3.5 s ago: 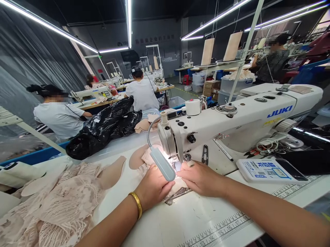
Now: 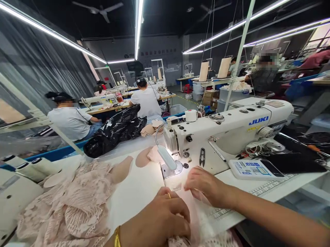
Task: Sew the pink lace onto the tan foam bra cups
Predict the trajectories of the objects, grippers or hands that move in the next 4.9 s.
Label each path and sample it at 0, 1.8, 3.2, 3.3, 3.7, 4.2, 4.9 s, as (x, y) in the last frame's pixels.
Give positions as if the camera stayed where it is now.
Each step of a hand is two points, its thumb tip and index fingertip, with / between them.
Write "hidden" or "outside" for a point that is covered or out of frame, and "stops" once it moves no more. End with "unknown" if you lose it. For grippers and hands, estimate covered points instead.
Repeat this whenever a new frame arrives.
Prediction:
tan foam bra cup with pink lace: (199, 220) (183, 189) (180, 174) (180, 174) (172, 169) (176, 179) (176, 174)
left hand: (182, 238)/(190, 240) (163, 185)/(166, 189) unknown
right hand: (190, 190)/(183, 188) (187, 172)/(182, 178) (189, 166)/(185, 168) (190, 167)/(185, 168) (180, 185)/(172, 177) (190, 170)/(185, 174) (189, 170)/(178, 165)

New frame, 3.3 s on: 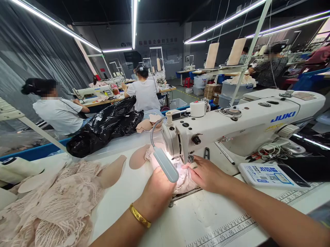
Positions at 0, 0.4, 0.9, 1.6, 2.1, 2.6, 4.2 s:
tan foam bra cup with pink lace: (180, 178) (172, 176) (176, 186) (176, 180) (176, 178) (176, 178) hidden
right hand: (193, 170)/(186, 171) (181, 196)/(171, 186) (192, 174)/(186, 179) (191, 174)/(178, 168) (193, 168)/(192, 175) (194, 168)/(190, 171) (191, 178)/(185, 181)

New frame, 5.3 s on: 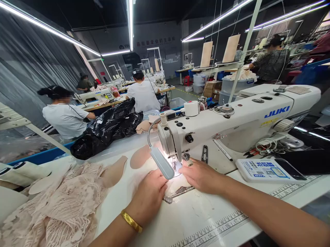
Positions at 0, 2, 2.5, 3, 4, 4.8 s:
tan foam bra cup with pink lace: hidden (48, 218) outside outside (129, 240) (156, 204)
black thread snips: (205, 154) (205, 154) (205, 154) (203, 157) (153, 204) (209, 165)
left hand: (164, 181)/(169, 187) (50, 208)/(58, 209) outside/(168, 239) unknown

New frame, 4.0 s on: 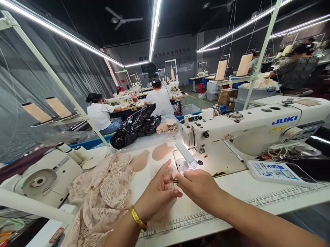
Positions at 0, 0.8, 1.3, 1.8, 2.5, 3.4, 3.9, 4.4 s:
tan foam bra cup with pink lace: (162, 196) (178, 180) (189, 185) (192, 197) (177, 200) (190, 208) (192, 188) (175, 174)
black thread snips: (175, 181) (220, 158) stops
left hand: (183, 192)/(171, 160) (170, 169)/(170, 175) unknown
right hand: (183, 180)/(184, 186) (189, 185)/(186, 178) (191, 188)/(184, 185) (193, 200)/(188, 185) (184, 184)/(188, 182) (192, 163)/(190, 174) (191, 184)/(190, 181) (186, 179)/(184, 180)

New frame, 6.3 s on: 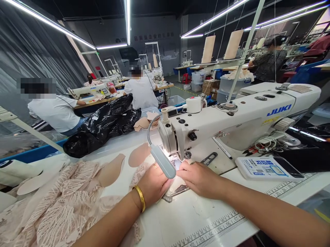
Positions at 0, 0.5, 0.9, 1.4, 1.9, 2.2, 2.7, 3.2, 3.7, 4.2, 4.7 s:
tan foam bra cup with pink lace: (157, 175) (156, 170) (154, 169) (145, 165) (159, 222) (176, 245) (173, 226) (176, 223) (192, 231) (195, 207) (195, 201)
right hand: (188, 177)/(181, 181) (189, 175)/(185, 180) (190, 176)/(182, 180) (181, 178)/(177, 181) outside/(170, 226) (191, 215)/(176, 194) (187, 229)/(183, 186) (186, 228)/(185, 185) (181, 188)/(183, 194) (188, 175)/(182, 182) (189, 171)/(182, 176)

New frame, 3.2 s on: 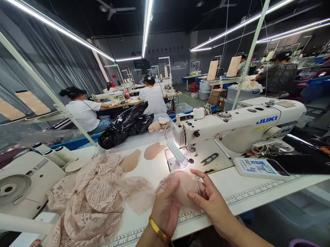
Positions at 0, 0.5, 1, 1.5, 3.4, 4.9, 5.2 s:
tan foam bra cup with pink lace: (183, 190) (194, 199) (197, 189) (198, 185) (185, 171) (180, 168) (180, 167)
left hand: (177, 175)/(179, 172) (185, 207)/(185, 209) (184, 190)/(190, 192) (185, 186)/(192, 189) unknown
right hand: (190, 191)/(190, 170) (187, 173)/(188, 179) (193, 167)/(188, 172) (193, 164)/(188, 168) (196, 158)/(194, 163) (188, 163)/(188, 168) (190, 164)/(189, 167)

